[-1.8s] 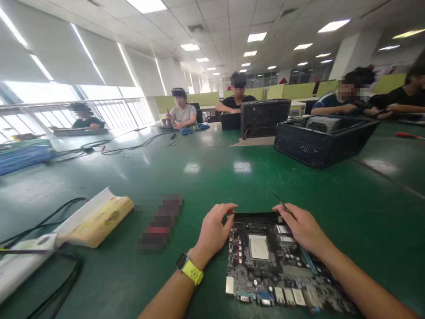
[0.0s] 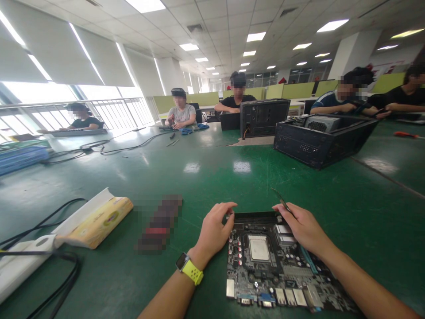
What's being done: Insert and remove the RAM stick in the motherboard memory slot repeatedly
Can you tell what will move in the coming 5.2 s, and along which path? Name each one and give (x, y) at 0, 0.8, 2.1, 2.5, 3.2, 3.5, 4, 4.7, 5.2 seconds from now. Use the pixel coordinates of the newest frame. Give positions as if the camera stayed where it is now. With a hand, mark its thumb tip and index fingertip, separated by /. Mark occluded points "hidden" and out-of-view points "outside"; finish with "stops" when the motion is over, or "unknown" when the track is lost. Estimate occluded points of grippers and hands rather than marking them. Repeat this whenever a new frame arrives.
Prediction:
black motherboard with installed RAM: (280, 265) (280, 265) (279, 266) (279, 262) (280, 250) (313, 239) (419, 217) (417, 205) (401, 199)
green RAM stick with white label: (282, 202) (282, 202) (280, 207) (266, 233) (199, 196) (201, 194) (194, 186) (184, 177) (184, 177)
left hand: (232, 215)/(238, 207) (232, 214)/(238, 209) (241, 222)/(242, 212) (253, 235)/(258, 226) (196, 202)/(198, 194) (202, 202)/(202, 195) unknown
right hand: (280, 207)/(272, 209) (280, 208)/(272, 210) (279, 214)/(276, 220) (267, 233)/(258, 228) (230, 282)/(224, 260) (264, 241)/(258, 232) (340, 198)/(342, 197) (351, 199)/(361, 191) (345, 200)/(350, 195)

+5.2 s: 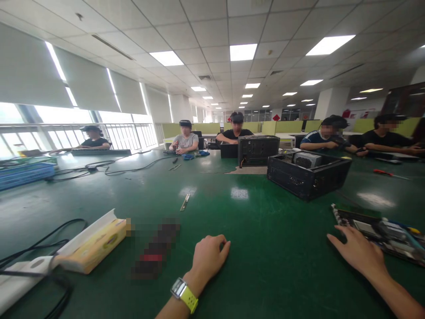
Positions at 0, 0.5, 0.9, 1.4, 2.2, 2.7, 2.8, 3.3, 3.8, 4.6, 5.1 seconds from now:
black motherboard with installed RAM: (379, 233) (340, 266) (289, 291) (289, 295) (291, 302) (292, 300) (293, 300) (292, 298) (292, 297) (296, 290) (352, 223)
left hand: (228, 242)/(225, 250) (236, 246)/(237, 243) (249, 271)/(246, 232) (250, 280)/(254, 246) (250, 285)/(254, 254) (250, 283)/(253, 254) (250, 283)/(253, 254) (251, 283)/(252, 252) (250, 282)/(251, 254) (233, 243)/(235, 242) (233, 243)/(235, 242)
right hand: (332, 232)/(338, 228) (292, 264)/(299, 279) (280, 251)/(275, 240) (284, 249)/(278, 248) (284, 249)/(278, 250) (284, 249)/(277, 249) (284, 249)/(276, 247) (283, 247)/(276, 246) (282, 248)/(274, 247) (246, 317)/(249, 311) (333, 233)/(335, 228)

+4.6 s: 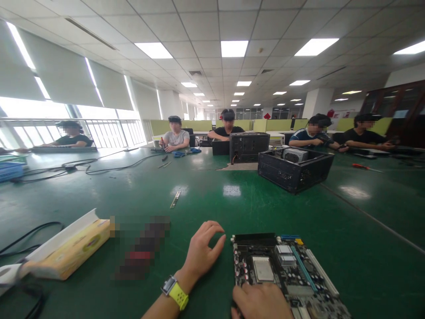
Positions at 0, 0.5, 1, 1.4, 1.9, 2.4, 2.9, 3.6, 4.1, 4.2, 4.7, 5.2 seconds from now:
black motherboard with installed RAM: (282, 276) (333, 212) (331, 210) (333, 212) (333, 212) (333, 212) (333, 212) (290, 245) (285, 253) (286, 254) (275, 286) (276, 287)
left hand: (223, 237)/(225, 235) (222, 237)/(225, 235) (223, 237)/(225, 235) (224, 238)/(226, 235) (224, 238)/(227, 236) (224, 239)/(227, 236) (224, 239)/(227, 236) (226, 238)/(228, 236) (226, 240)/(228, 236) (226, 239)/(228, 236) (228, 248)/(229, 246) (229, 246)/(234, 241)
right hand: (236, 307)/(239, 301) (317, 222)/(319, 217) (309, 219)/(310, 216) (306, 221)/(305, 222) (303, 222)/(303, 224) (302, 223)/(302, 225) (301, 223)/(301, 225) (276, 288)/(254, 256) (285, 227)/(282, 214) (283, 230)/(280, 217) (269, 248)/(265, 237) (270, 244)/(264, 243)

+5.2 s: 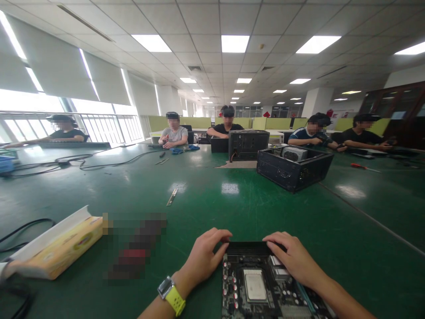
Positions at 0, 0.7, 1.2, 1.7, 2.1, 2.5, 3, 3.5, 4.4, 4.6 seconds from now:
black motherboard with installed RAM: (274, 288) (274, 289) (273, 288) (280, 280) (341, 227) (344, 224) (276, 282) (274, 285) (273, 289) (273, 289)
left hand: (226, 246)/(232, 240) (226, 248)/(232, 241) (223, 241)/(229, 234) (220, 236)/(224, 230) (221, 238)/(224, 231) (222, 238)/(226, 234) (225, 242)/(227, 238) (227, 252)/(231, 235) (228, 244)/(231, 244) (227, 244)/(230, 245)
right hand: (269, 244)/(262, 243) (269, 244)/(263, 242) (264, 253)/(259, 247) (229, 312)/(235, 312) (305, 223)/(305, 224) (311, 224)/(313, 229) (267, 264)/(256, 256) (269, 242)/(265, 234) (269, 243)/(264, 245) (269, 242)/(264, 245)

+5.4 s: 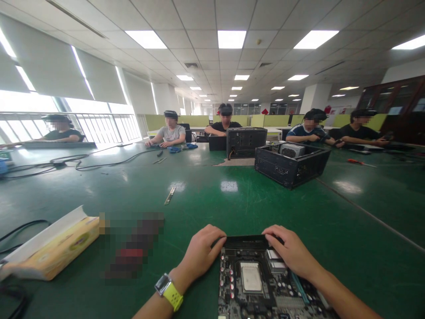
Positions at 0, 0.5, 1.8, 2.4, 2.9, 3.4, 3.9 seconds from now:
black motherboard with installed RAM: (270, 283) (270, 283) hidden (320, 205) (307, 236) (291, 253) (282, 271)
left hand: (224, 239)/(227, 243) (225, 239)/(227, 243) (222, 235)/(224, 234) (221, 237)/(223, 236) (182, 226)/(170, 214) (187, 222)/(176, 211) (244, 266)/(244, 247)

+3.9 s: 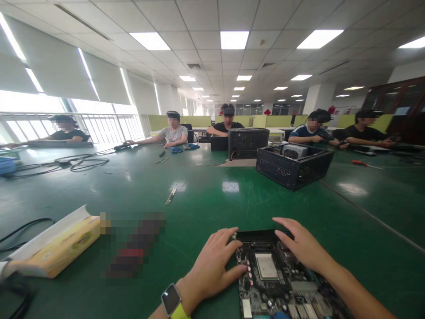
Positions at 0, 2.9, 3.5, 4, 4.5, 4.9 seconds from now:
black motherboard with installed RAM: (284, 276) (299, 248) (276, 273) (274, 297) stops
left hand: (244, 269)/(245, 249) (226, 244)/(227, 243) (230, 252)/(231, 246) (227, 256)/(232, 253) (224, 252)/(234, 241) (222, 252)/(233, 238)
right hand: (278, 231)/(272, 223) (270, 269)/(259, 255) (273, 236)/(269, 238) (265, 252)/(258, 252) (265, 248)/(262, 254) (265, 250)/(262, 254)

